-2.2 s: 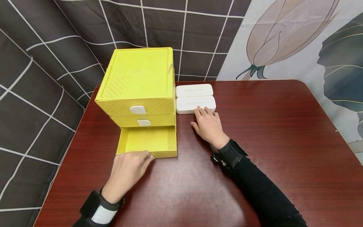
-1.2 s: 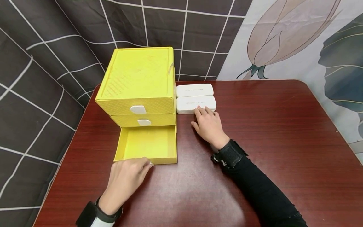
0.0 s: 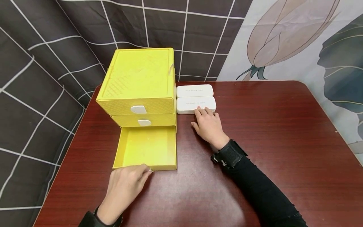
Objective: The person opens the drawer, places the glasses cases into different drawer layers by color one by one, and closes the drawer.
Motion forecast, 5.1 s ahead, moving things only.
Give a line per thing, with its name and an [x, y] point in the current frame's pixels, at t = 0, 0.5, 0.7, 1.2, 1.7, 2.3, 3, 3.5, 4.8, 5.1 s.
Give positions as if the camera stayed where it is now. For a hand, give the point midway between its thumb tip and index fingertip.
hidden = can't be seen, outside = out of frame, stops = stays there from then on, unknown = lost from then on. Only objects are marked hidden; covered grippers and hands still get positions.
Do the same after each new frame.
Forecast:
left hand: [151, 174] [149, 178] [149, 179] stops

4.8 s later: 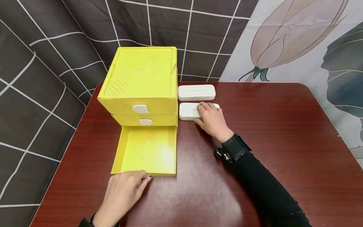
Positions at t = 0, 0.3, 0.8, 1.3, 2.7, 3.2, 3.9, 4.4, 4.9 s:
white glasses case: [199, 112] [199, 111] [199, 111] [200, 112] [202, 119] [201, 122] [201, 127] [201, 130] hidden
right hand: [199, 114] [199, 112] [199, 111] [199, 111] [201, 118] [202, 122] [202, 128] [202, 130] unknown

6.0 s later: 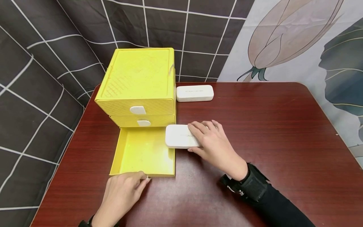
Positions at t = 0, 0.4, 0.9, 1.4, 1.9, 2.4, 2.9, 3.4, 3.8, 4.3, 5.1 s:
white glasses case: [189, 137] [186, 137] [181, 138] [174, 138] [165, 140] [156, 143] [149, 143] [143, 143] [144, 145] [149, 144] [149, 144]
right hand: [191, 138] [188, 139] [182, 139] [175, 140] [165, 142] [156, 144] [149, 145] [144, 145] [143, 146] [147, 145] [148, 148]

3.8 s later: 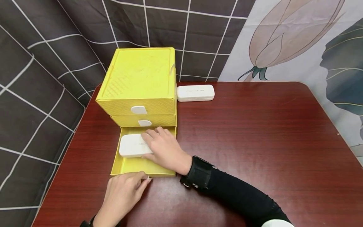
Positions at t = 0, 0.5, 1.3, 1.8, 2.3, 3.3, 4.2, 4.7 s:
white glasses case: [145, 145] [149, 144] [150, 144] [150, 144] [150, 143] [150, 137] stops
right hand: [144, 146] [148, 145] [149, 148] [151, 153] [150, 150] [150, 142] stops

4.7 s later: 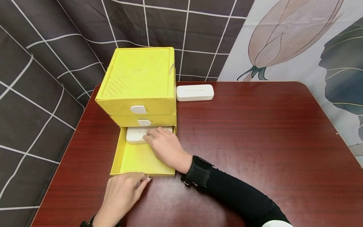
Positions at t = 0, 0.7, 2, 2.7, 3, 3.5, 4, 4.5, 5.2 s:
right hand: [149, 139] [164, 130] [186, 121] [193, 113] [195, 110] [195, 103] [195, 98] [195, 99] [195, 104]

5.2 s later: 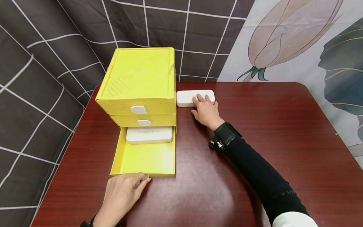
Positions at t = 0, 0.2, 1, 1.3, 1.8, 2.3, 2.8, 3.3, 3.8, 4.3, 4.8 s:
white glasses case: [196, 98] [196, 100] [196, 101] [196, 102] [196, 102] [196, 102] [197, 105] [198, 108] [199, 112] [201, 116] [202, 123]
right hand: [195, 104] [195, 105] [194, 106] [193, 102] [194, 101] [194, 101] [195, 104] [196, 107] [197, 112] [199, 116] [200, 124]

